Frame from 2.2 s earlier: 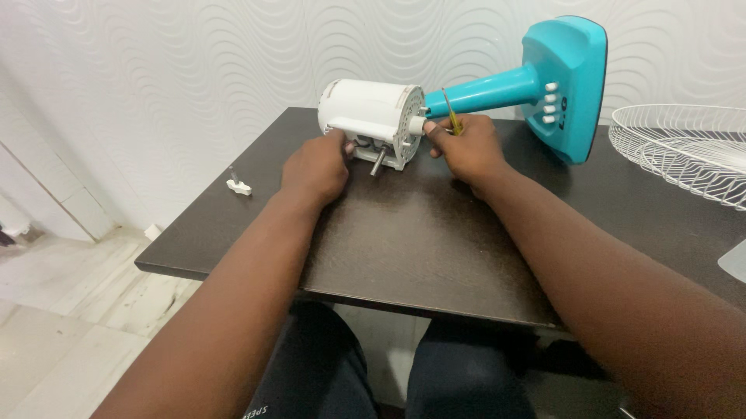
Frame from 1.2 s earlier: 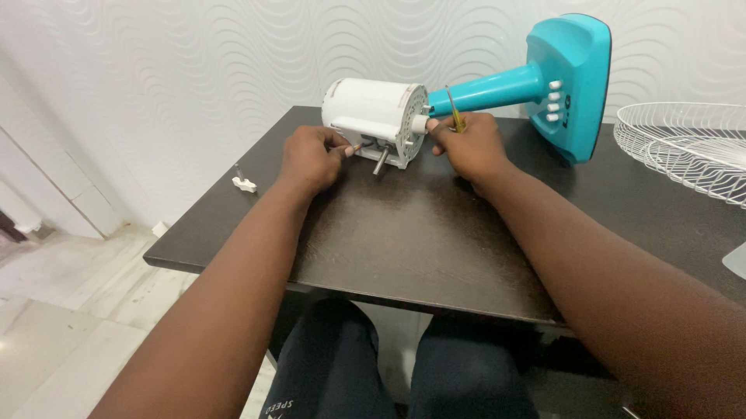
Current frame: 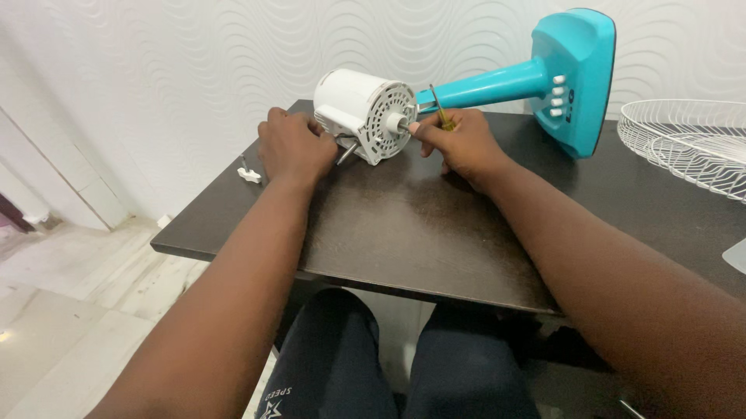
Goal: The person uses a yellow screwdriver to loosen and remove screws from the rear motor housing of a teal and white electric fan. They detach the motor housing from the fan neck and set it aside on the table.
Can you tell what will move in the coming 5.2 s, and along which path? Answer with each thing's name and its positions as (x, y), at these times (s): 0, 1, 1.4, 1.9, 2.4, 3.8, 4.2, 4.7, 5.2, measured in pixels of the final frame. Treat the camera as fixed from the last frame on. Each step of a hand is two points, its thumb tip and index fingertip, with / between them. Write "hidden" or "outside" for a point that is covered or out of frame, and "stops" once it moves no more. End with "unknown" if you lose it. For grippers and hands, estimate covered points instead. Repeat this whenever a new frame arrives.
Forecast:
white fan motor housing: (364, 113) (368, 111) (367, 112) (351, 91) (343, 88) (366, 116) (383, 105) (387, 103) (373, 95)
yellow screwdriver: (442, 114) (460, 154) (450, 140) (453, 151) (456, 164) stops
left hand: (322, 136)/(318, 135) (375, 119)/(335, 108) (370, 113)/(345, 105) (319, 78)/(307, 99) (299, 75)/(295, 101) (355, 103)/(338, 113) (383, 120)/(352, 73) (407, 149)/(351, 72) (389, 138)/(332, 64)
right hand: (412, 128)/(420, 140) (443, 140)/(464, 124) (450, 145)/(455, 143) (446, 148)/(455, 155) (445, 132)/(456, 140) (410, 128)/(416, 121) (434, 92)/(441, 93) (426, 82)/(435, 81) (468, 57)/(462, 72)

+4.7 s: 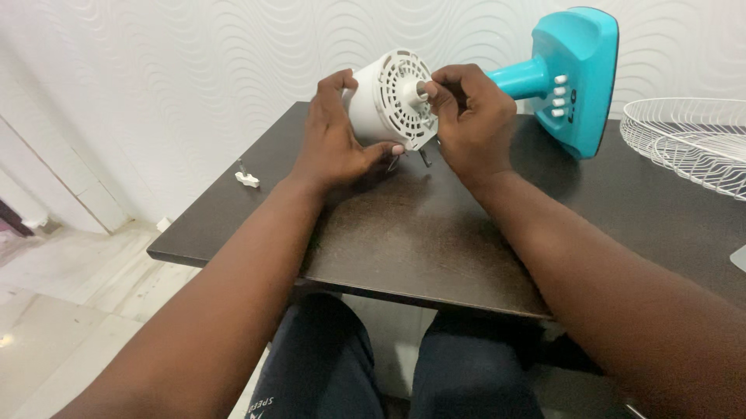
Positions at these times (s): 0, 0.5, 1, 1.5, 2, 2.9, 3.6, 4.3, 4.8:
white fan motor housing: (387, 102) (373, 94) (333, 85) (332, 86) (324, 95) (319, 102) (318, 101) (325, 102) (334, 103)
left hand: (408, 149)/(350, 71) (390, 139)/(331, 64) (364, 111)/(290, 44) (367, 118)/(297, 70) (350, 129)/(280, 50) (343, 136)/(279, 60) (342, 137)/(276, 60) (348, 134)/(285, 58) (358, 136)/(292, 56)
right hand: (426, 81)/(436, 80) (469, 56)/(463, 71) (511, 83)/(508, 116) (509, 72)/(510, 105) (498, 79)/(497, 81) (494, 79)/(492, 84) (497, 77)/(496, 82) (475, 82)/(475, 87) (480, 81)/(476, 92)

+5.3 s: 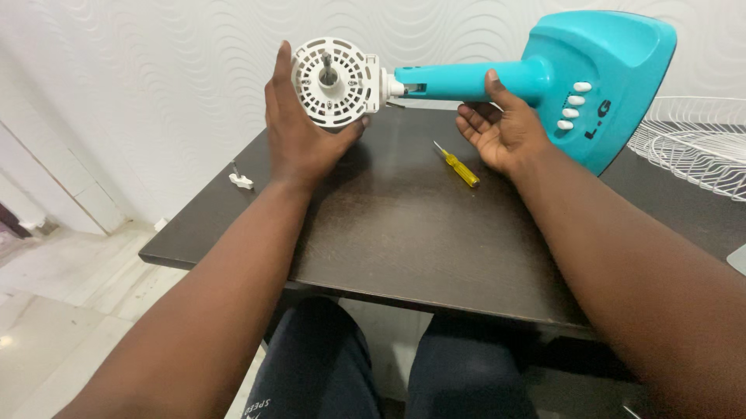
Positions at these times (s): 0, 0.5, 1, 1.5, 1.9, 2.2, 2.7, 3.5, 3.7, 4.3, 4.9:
white fan motor housing: (333, 86) (333, 107) (338, 102) (348, 104) (356, 101) (357, 95) (361, 89) (376, 78) stops
teal fan base with neck: (569, 86) (566, 92) (569, 88) (569, 88) (581, 79) (589, 70) (633, 45) stops
left hand: (369, 120)/(280, 42) (352, 103)/(265, 67) (367, 116)/(293, 79) (371, 121)/(307, 78) (376, 117)/(311, 80) (380, 122)/(312, 78) (383, 118)/(307, 74) (554, 134)/(532, 126) (539, 127)/(520, 121) (522, 122)/(509, 119) (529, 123)/(520, 122)
right hand: (491, 73)/(482, 86) (493, 72)/(481, 85) (491, 75)/(484, 87) (494, 80)/(485, 92) (503, 85)/(496, 99) (502, 87)/(490, 97) (501, 92)/(485, 111) (521, 103)/(500, 107) (533, 97)/(505, 110) (540, 108)/(525, 118) (544, 126)/(522, 136)

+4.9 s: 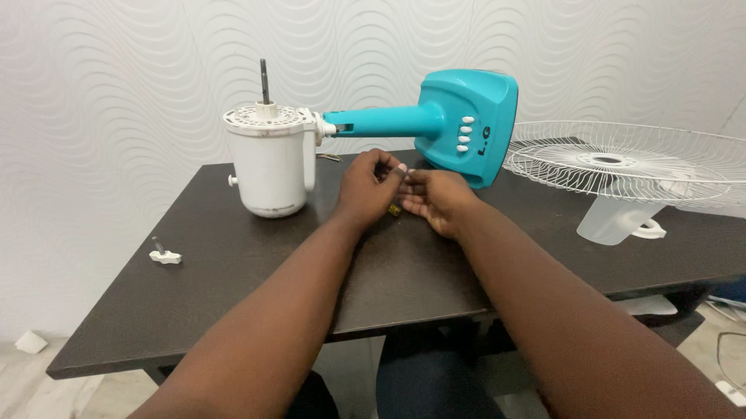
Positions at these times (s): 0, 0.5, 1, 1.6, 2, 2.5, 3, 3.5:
white wire fan grille: (607, 161) (607, 161) (607, 161) (676, 55) (586, 22) (469, 54) (379, 58) (252, 70)
left hand: (402, 169)/(396, 168) (400, 169)/(392, 168) (399, 169)/(391, 170) (399, 170)/(390, 172) (398, 168)/(389, 168) (385, 94)/(371, 94) (322, 68)/(310, 90) (229, 73)/(215, 114)
right hand: (414, 168)/(400, 178) (547, 156)/(540, 182) (577, 156)/(579, 180) (617, 109)/(626, 118) (621, 71)/(589, 84) (543, 86)/(511, 93) (479, 89)/(448, 97) (406, 81)/(380, 114)

